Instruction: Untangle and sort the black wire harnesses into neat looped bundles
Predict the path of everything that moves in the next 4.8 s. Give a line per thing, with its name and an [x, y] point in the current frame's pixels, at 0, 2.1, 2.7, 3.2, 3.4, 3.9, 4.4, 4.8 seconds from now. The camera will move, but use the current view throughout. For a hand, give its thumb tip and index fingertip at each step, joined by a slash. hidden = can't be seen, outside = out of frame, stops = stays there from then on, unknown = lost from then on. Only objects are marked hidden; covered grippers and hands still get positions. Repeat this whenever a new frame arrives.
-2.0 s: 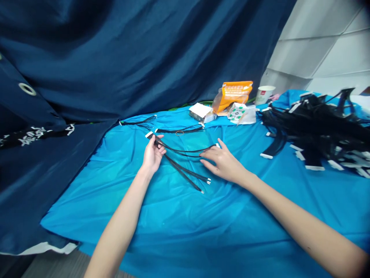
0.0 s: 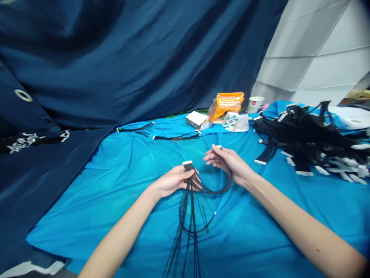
black wire harness with white connectors: [190, 195] [197, 206] [198, 203] [198, 200] [197, 200] stops
left hand: [197, 172]/[200, 174] [208, 195]/[207, 191] [209, 197]/[210, 197] [197, 174]/[201, 162] [193, 172]/[200, 164] [197, 168]/[193, 156] [198, 168]/[199, 167] [198, 167]/[199, 167]
right hand: [211, 146]/[206, 152] [195, 165]/[196, 167] [201, 155]/[197, 160] [201, 155]/[195, 161] [201, 154]/[198, 163] [196, 169]/[198, 166] [195, 169]/[199, 169] [195, 171]/[198, 170]

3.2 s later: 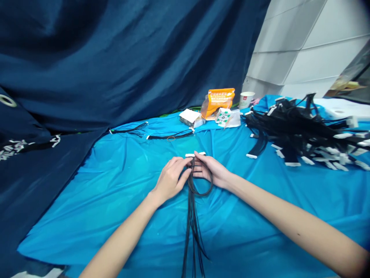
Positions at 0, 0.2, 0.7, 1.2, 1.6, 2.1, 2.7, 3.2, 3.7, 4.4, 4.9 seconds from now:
black wire harness with white connectors: [191, 197] [191, 198] [191, 198] [190, 199] [190, 200] [190, 201] [190, 201] [189, 202] [189, 201] [182, 194] [186, 195]
left hand: [189, 172]/[193, 160] [185, 170]/[193, 162] [189, 166]/[186, 154] [191, 166]/[192, 164] [191, 165]/[192, 165] [193, 173]/[192, 162] [193, 179]/[195, 162] [194, 179]/[194, 162] [194, 177]/[195, 167] [185, 165]/[186, 161] [193, 169]/[195, 157]
right hand: [193, 153]/[188, 159] [194, 152]/[190, 161] [188, 167]/[190, 164] [187, 167]/[192, 166] [188, 169]/[191, 168] [188, 170]/[189, 167] [188, 171]/[192, 168] [188, 172]/[190, 168] [190, 173]/[192, 169] [194, 151]/[189, 160] [193, 153]/[181, 158]

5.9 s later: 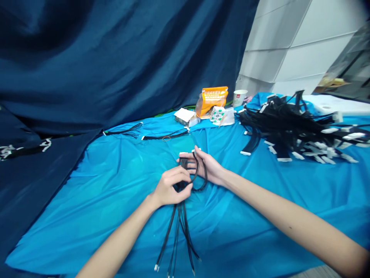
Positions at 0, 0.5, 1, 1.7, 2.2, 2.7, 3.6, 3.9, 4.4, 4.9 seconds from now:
black wire harness with white connectors: [182, 204] [180, 194] [179, 190] [176, 191] [180, 196] [182, 198] [179, 191] [179, 190] [178, 193] [180, 196]
left hand: [193, 184]/[194, 186] [175, 172]/[180, 166] [193, 147]/[194, 153] [192, 149]/[185, 160] [193, 153]/[181, 165] [196, 153]/[179, 162] [182, 156]/[178, 167] [174, 155]/[171, 166] [175, 153]/[173, 168] [174, 157]/[175, 168]
right hand: [194, 147]/[180, 156] [190, 151]/[178, 161] [188, 151]/[179, 163] [190, 150]/[182, 177] [180, 162]/[183, 185] [181, 163]/[184, 185] [187, 157]/[189, 161] [187, 159]/[186, 155] [180, 181]/[174, 181] [180, 182]/[175, 182]

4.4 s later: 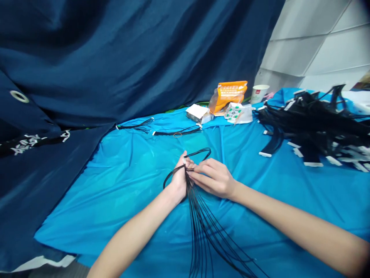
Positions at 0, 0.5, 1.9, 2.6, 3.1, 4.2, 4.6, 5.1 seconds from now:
black wire harness with white connectors: [190, 190] [192, 193] [199, 193] [204, 190] [199, 191] stops
left hand: [188, 149]/[186, 164] [186, 153]/[187, 165] [192, 159]/[196, 163] [189, 152]/[198, 159] [186, 154]/[190, 163] [190, 155]/[191, 166] [187, 152]/[189, 167] [181, 149]/[189, 166]
right hand: [193, 178]/[187, 177] [193, 179]/[188, 179] [194, 163]/[191, 165] [196, 158]/[196, 164] [197, 163]/[193, 165] [198, 176]/[190, 175] [219, 136]/[216, 139] [211, 149]/[207, 147]

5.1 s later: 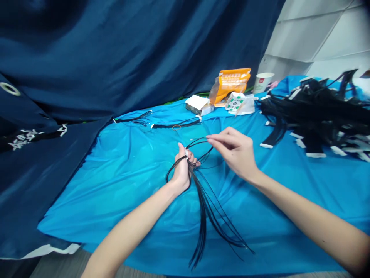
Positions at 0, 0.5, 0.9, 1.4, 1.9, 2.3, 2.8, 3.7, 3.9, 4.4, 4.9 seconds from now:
left hand: [180, 142]/[188, 158] [185, 142]/[189, 160] [186, 142]/[191, 161] [186, 143]/[192, 160] [187, 145]/[194, 161] [190, 144]/[195, 163] [190, 146]/[199, 164] [188, 143]/[191, 155] [188, 143]/[190, 157] [189, 141]/[189, 158] [182, 141]/[189, 157]
right hand: [211, 140]/[207, 138] [202, 155]/[201, 156] [202, 155]/[202, 158] [202, 156]/[202, 159] [201, 158]/[203, 163] [201, 157]/[201, 161] [201, 159]/[197, 159] [196, 173]/[190, 172] [196, 171]/[191, 171] [225, 126]/[223, 125] [206, 150]/[206, 155]

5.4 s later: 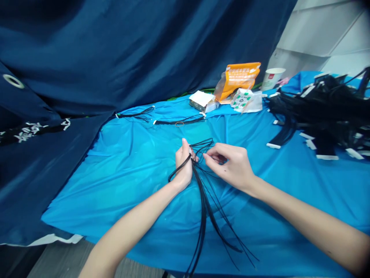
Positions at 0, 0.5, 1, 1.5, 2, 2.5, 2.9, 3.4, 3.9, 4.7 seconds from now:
black wire harness with white connectors: [199, 183] [200, 184] [200, 184] [201, 184] [201, 184] [201, 184] [202, 185] [202, 186] [193, 181] [193, 180]
left hand: [185, 138]/[191, 156] [186, 137]/[191, 155] [186, 137]/[191, 155] [186, 137]/[192, 155] [187, 137]/[192, 155] [191, 141]/[195, 157] [193, 142]/[197, 160] [196, 144]/[200, 161] [182, 138]/[183, 153] [189, 148]/[189, 155]
right hand: [207, 155]/[211, 163] [208, 156]/[211, 164] [209, 156]/[209, 164] [211, 157]/[209, 164] [211, 157]/[209, 164] [209, 153]/[206, 161] [205, 156]/[202, 158] [204, 155]/[202, 159] [197, 170]/[193, 169] [199, 161]/[196, 161]

